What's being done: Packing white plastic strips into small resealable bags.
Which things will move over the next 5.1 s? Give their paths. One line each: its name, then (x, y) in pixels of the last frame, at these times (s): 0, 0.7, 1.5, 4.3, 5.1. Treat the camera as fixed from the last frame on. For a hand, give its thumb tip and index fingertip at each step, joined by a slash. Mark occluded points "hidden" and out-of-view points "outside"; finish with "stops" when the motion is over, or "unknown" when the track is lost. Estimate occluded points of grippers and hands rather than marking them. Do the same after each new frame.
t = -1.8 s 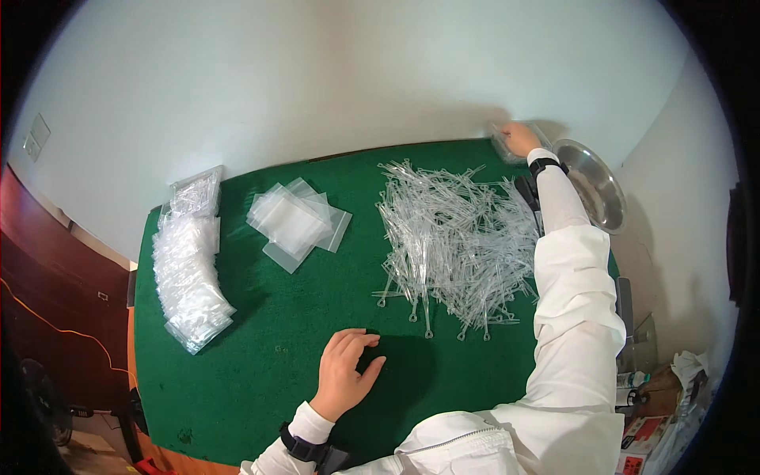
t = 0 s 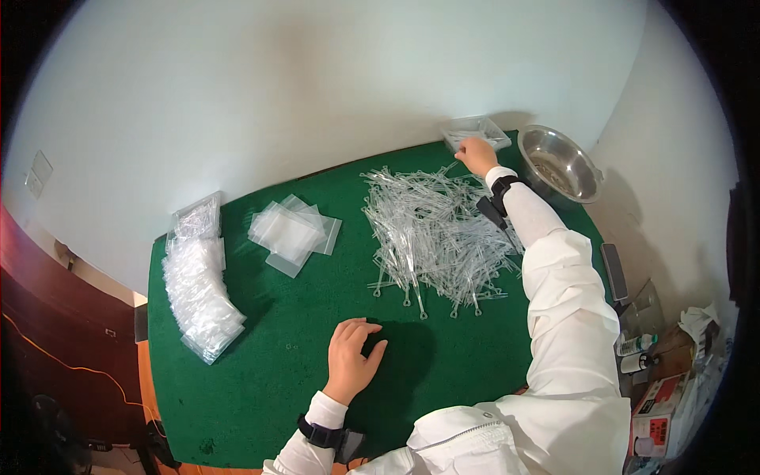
bunch of clear plastic strips: hidden hidden (476, 221) (474, 215) (463, 129)
right hand: (456, 156)/(463, 153) (492, 180)/(499, 175) (482, 251)/(472, 197) (482, 213)/(474, 206) (490, 127)/(473, 116)

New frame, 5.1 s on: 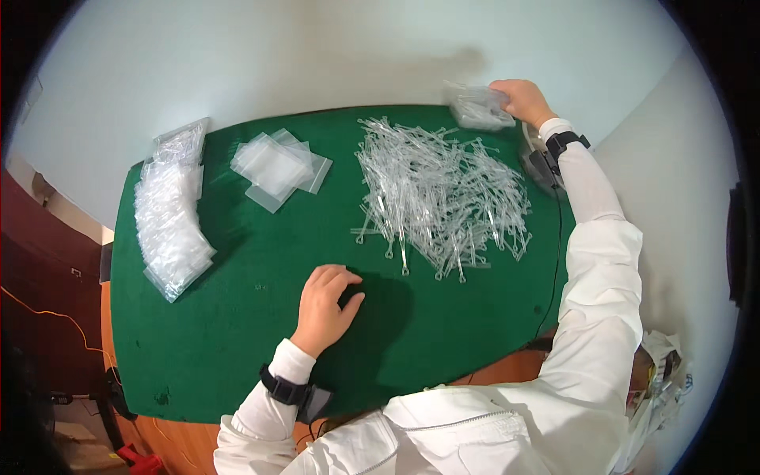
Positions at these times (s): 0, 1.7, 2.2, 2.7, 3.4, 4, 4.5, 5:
right hand: (504, 103)/(490, 88) (509, 110)/(507, 107) (503, 106)/(504, 105) (496, 93)/(500, 94) (485, 128)/(485, 126) (487, 128)/(486, 125) (487, 129)/(486, 127) (504, 123)/(496, 116)

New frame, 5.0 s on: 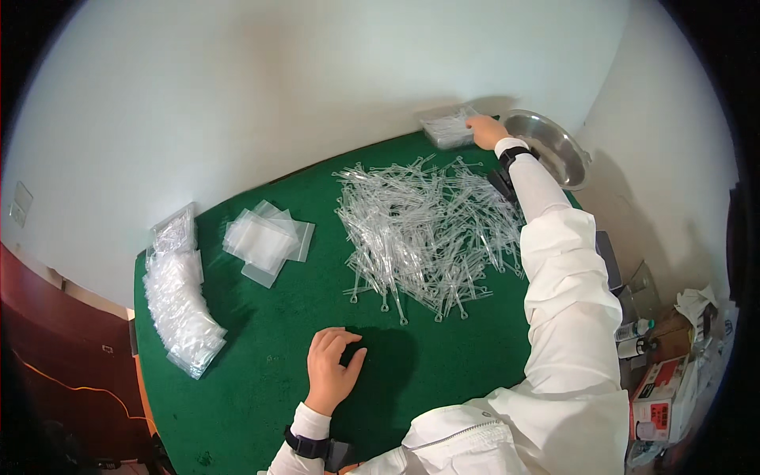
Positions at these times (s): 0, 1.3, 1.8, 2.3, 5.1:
right hand: (479, 130)/(470, 125) (471, 168)/(476, 161) (438, 182)/(444, 175) (370, 167)/(372, 157) (407, 235)/(373, 245)

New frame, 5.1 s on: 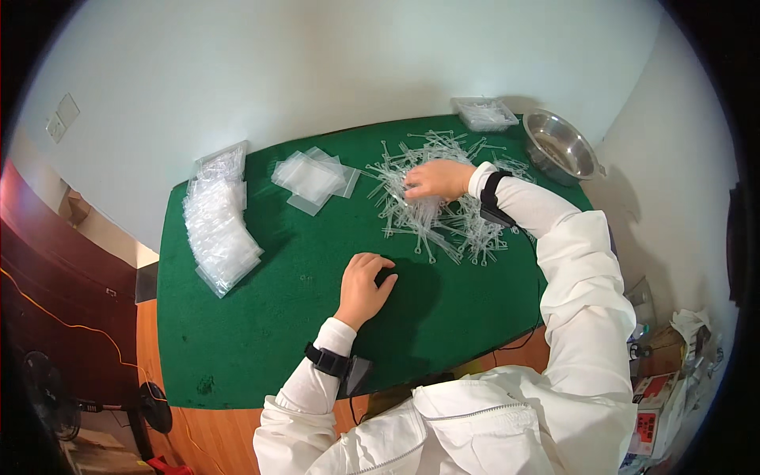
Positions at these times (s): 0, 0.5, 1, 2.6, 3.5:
bunch of clear plastic strips: (423, 202) (434, 202) (450, 177) (479, 113) (482, 111)
right hand: (438, 193)/(409, 195) (436, 191)/(429, 191) (454, 171)/(445, 166) (495, 110)/(485, 101) (502, 105)/(492, 95)

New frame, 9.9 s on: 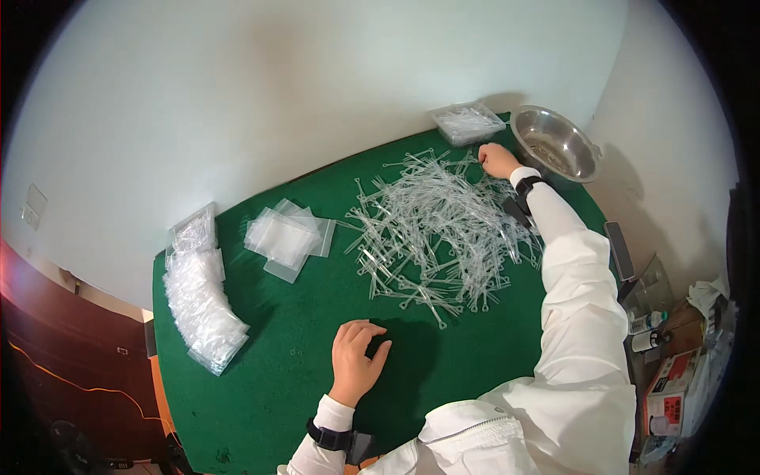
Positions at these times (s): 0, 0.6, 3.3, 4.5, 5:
right hand: (489, 163)/(481, 158) (477, 166)/(471, 161) (431, 163)/(422, 151) (526, 194)/(530, 191) (514, 192)/(513, 196)

